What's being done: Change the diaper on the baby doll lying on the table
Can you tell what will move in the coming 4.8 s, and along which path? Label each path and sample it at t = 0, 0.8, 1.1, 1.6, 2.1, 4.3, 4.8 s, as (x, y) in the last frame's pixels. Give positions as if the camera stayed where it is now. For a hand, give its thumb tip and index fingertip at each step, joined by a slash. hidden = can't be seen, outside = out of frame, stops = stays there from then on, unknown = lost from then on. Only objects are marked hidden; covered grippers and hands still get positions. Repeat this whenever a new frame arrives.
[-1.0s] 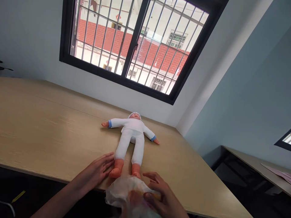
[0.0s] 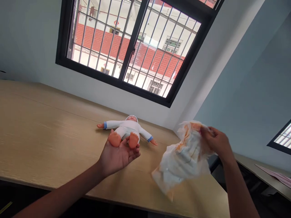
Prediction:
baby doll in white outfit: (129, 129) (137, 126) (138, 126) (137, 128) (131, 134) stops
white diaper with orange print: (140, 176) (151, 162) (132, 155) (130, 153) (128, 155) (129, 149) (133, 133)
left hand: (121, 130)/(134, 137) (137, 98)/(148, 106) (140, 98)/(150, 107) (140, 107)/(149, 116) (119, 157)/(132, 161) (120, 144)/(123, 145) (124, 129)/(125, 131)

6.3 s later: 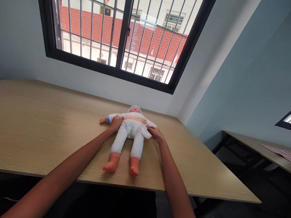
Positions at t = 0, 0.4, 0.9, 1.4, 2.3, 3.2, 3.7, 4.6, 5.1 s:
left hand: (124, 115)/(123, 117) (130, 111)/(131, 112) (141, 131)/(143, 131) (140, 129)/(143, 130) (141, 132)/(144, 131) (143, 133)/(144, 131) (131, 140)/(146, 141) (136, 141)/(146, 135) (138, 122)/(140, 127)
right hand: (146, 125)/(146, 127) (149, 134)/(149, 124) (155, 127)/(153, 122) (160, 120)/(158, 119) (142, 133)/(141, 133) (130, 162)/(124, 157) (107, 167)/(105, 168) (145, 141)/(143, 143) (110, 167)/(117, 150)

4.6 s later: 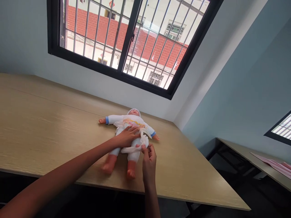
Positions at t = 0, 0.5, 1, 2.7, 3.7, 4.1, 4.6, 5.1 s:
left hand: (133, 145)/(143, 138) (137, 126)/(138, 131) (138, 137)/(144, 135) (146, 139)/(146, 134) (144, 146)/(143, 140) (145, 146)/(148, 138) (144, 138)/(144, 134) (144, 136)/(144, 132)
right hand: (143, 145)/(141, 147) (107, 170)/(115, 153) (137, 175)/(143, 163) (129, 157)/(133, 149) (146, 141)/(145, 142) (142, 136)/(143, 136) (149, 134)/(147, 131) (148, 134)/(148, 134)

